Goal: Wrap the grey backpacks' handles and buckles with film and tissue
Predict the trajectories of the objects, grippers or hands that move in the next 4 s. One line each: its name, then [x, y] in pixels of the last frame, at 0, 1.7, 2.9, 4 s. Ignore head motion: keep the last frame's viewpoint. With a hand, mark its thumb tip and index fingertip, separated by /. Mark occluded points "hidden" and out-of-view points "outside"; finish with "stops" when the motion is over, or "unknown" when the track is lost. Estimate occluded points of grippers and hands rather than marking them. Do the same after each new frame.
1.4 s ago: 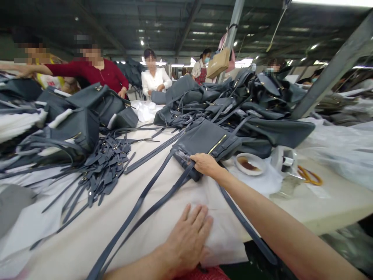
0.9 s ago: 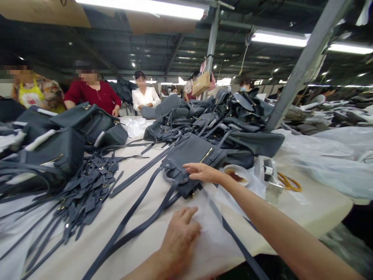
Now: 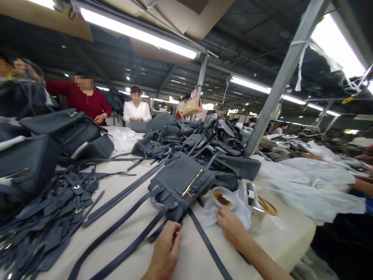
grey backpack with gold buckles: [181, 183] [123, 243] [122, 232] [132, 256]
thin white tissue sheet: [224, 212] [207, 239] stops
left hand: [178, 238]/[182, 237] outside [102, 213]/[113, 206] outside
right hand: [221, 218]/[214, 215] [158, 193]/[160, 188] [139, 218]/[143, 204] [167, 259]/[173, 242]

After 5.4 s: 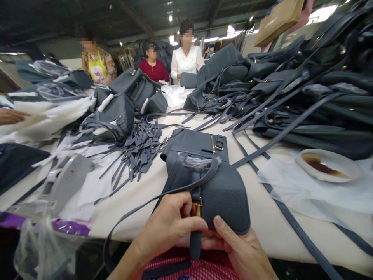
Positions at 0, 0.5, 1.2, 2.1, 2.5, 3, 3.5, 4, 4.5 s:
grey backpack with gold buckles: [205, 179] [205, 178] [201, 177] [199, 180] [201, 181] [201, 181] [201, 180] [202, 167] [198, 129]
left hand: [204, 224]/[184, 220] [195, 218]/[193, 215] [190, 218]/[197, 231] [167, 215]/[173, 230] [185, 211]/[186, 224] [173, 226]/[183, 217] [185, 206]/[188, 215] [152, 237]/[164, 230] [174, 104]/[175, 112]
right hand: [214, 217]/[204, 213] [218, 211]/[201, 209] [208, 217]/[198, 217] [207, 214]/[196, 212] [207, 216]/[197, 212] [209, 213]/[198, 211] [208, 220]/[201, 214] [222, 179]/[205, 186] [208, 130]/[202, 126]

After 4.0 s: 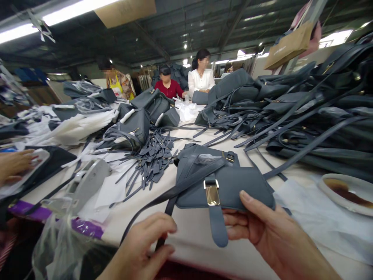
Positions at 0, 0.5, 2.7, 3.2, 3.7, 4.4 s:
grey backpack with gold buckles: [216, 180] [212, 146] hidden [249, 177] [217, 150] [210, 155]
left hand: [166, 244]/[178, 237] [192, 124]/[192, 129] [189, 227]/[202, 210] [169, 178]/[177, 171] [193, 143]/[210, 129] [198, 165]/[211, 162]
right hand: [235, 192]/[219, 199] [223, 147]/[216, 143] unknown

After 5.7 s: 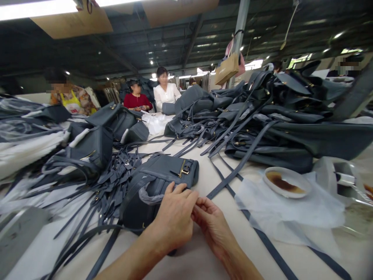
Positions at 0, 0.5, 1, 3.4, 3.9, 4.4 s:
grey backpack with gold buckles: [159, 191] [157, 197] [154, 201] [146, 213] [151, 221] [153, 224]
left hand: [189, 216]/[199, 204] [180, 210]/[185, 214] [179, 213]/[187, 216] [122, 167]/[124, 178] [147, 244]/[159, 233] [160, 200]/[159, 204]
right hand: [192, 205]/[195, 205] [190, 212]/[193, 213] [194, 214]/[194, 223] unknown

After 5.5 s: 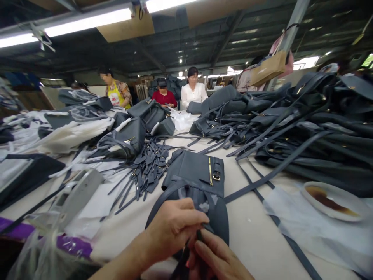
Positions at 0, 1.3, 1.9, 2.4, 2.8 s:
left hand: [200, 218]/[210, 222] [194, 261]/[193, 264] [198, 258]/[198, 257] [201, 266]/[202, 261] [195, 267]/outside
right hand: [193, 239]/[188, 250] [198, 263]/[199, 238] [199, 263]/[199, 238] [197, 262]/[199, 249] [196, 264]/[204, 253]

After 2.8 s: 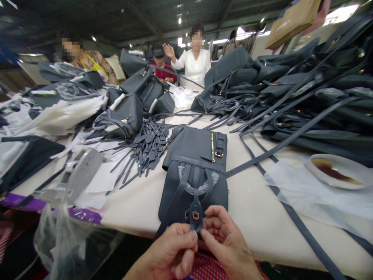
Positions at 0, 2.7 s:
right hand: [198, 229]/[205, 219] [271, 202]/[257, 198]

